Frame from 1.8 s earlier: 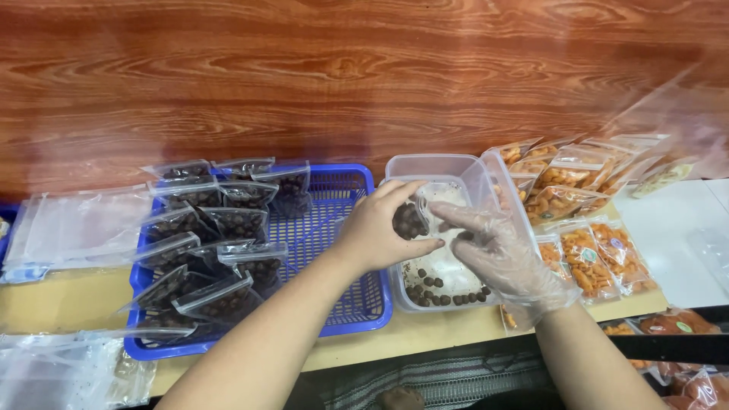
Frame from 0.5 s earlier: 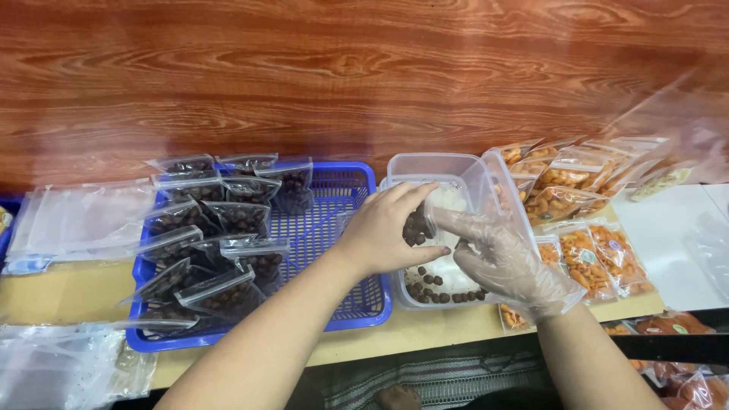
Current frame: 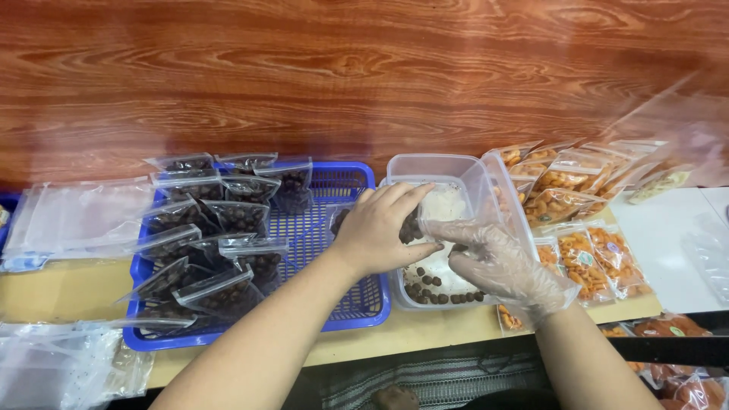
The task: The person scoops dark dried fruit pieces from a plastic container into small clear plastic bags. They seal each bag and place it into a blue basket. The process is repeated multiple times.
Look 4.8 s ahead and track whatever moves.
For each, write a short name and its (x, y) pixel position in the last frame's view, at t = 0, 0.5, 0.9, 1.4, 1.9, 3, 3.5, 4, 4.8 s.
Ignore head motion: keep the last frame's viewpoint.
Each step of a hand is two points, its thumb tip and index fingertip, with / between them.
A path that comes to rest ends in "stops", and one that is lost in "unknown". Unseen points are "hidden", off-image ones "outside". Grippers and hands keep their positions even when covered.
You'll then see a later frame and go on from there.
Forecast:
clear zip bag of dark fruit pieces: (401, 227) (402, 224) (400, 226) (387, 243) (382, 239) (377, 249) stops
left hand: (435, 249)/(436, 183) (436, 243)/(427, 171) (433, 242)/(427, 172) (420, 213)/(418, 182) (411, 191)/(414, 194) (426, 214)/(420, 201) (413, 194)/(412, 192) stops
right hand: (464, 258)/(430, 222) (435, 232)/(432, 200) (427, 227)/(433, 209) (422, 226)/(413, 214) (422, 234)/(413, 214) (414, 223)/(411, 218) (407, 237)/(414, 221) (414, 237)/(410, 228) (413, 231)/(419, 226)

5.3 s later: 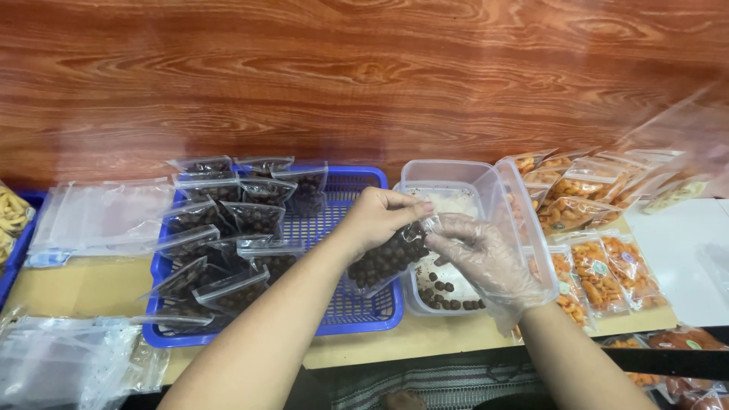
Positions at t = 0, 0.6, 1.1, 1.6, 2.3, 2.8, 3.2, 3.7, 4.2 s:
clear zip bag of dark fruit pieces: (388, 253) (389, 255) (390, 252) (387, 255) (387, 251) (385, 252) (388, 245) (388, 241) (389, 236)
left hand: (431, 207)/(429, 204) (434, 208)/(431, 204) (430, 203)/(428, 201) (430, 223)/(426, 212) (419, 212)/(421, 203) (423, 210)/(425, 208) (415, 204)/(416, 203) (410, 209)/(415, 209) (404, 208)/(412, 209)
right hand: (422, 239)/(422, 230) (426, 238)/(427, 230) (429, 231)/(434, 227) (430, 228)/(435, 206) (433, 226)/(432, 224) (422, 228)/(421, 224) (425, 221)/(424, 217) (408, 220)/(407, 216) (401, 218)/(402, 213)

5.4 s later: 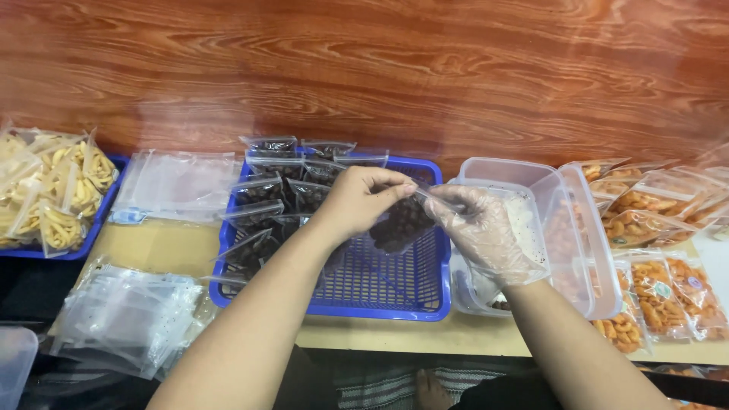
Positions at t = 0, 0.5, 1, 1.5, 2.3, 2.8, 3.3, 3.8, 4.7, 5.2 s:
clear zip bag of dark fruit pieces: (402, 219) (387, 206) (371, 192) (360, 186) (363, 186) (356, 185) stops
clear zip bag of dark fruit pieces: (335, 238) (335, 238) (335, 238) (335, 238) (335, 238) (335, 238) (319, 240) (310, 248) (301, 253) (301, 253)
left hand: (411, 189)/(416, 182) (341, 172)/(348, 162) (335, 176)/(341, 163) (335, 175)/(339, 163) (340, 177)/(340, 161) (318, 175)/(322, 162) (279, 260)/(284, 249) (285, 273)/(289, 265) (294, 213)/(295, 203) (294, 215)/(297, 214)
right hand: (427, 204)/(428, 188) (409, 190)/(407, 185) (394, 174)/(391, 173) (383, 167)/(380, 165) (368, 181)/(379, 161) (388, 229)/(392, 206) (338, 259)/(336, 248) (314, 262)/(312, 258) (341, 221)/(343, 214) (326, 228)/(325, 212)

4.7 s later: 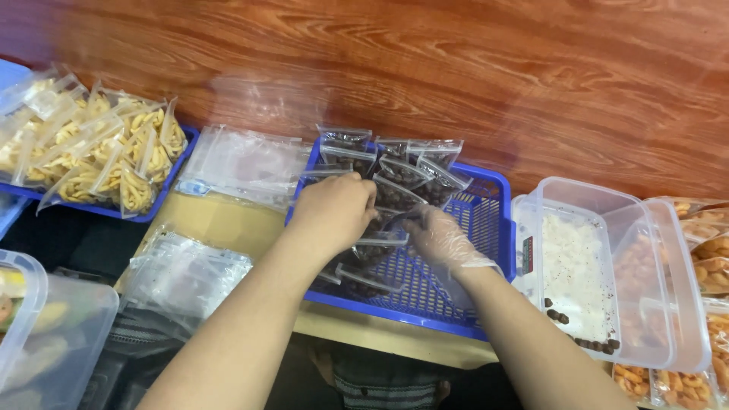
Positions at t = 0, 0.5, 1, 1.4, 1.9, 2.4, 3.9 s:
left hand: (369, 211)/(368, 200) (365, 213)/(367, 211) (359, 215)/(369, 202) (360, 213)/(379, 190) (363, 207)/(380, 184) (357, 201)/(379, 182) (353, 184)/(364, 155)
right hand: (402, 223)/(402, 215) (386, 228)/(384, 211) (393, 237)/(390, 216) (395, 265)/(393, 250) (393, 257)/(391, 245) (405, 246)/(392, 211) (417, 194)/(462, 194)

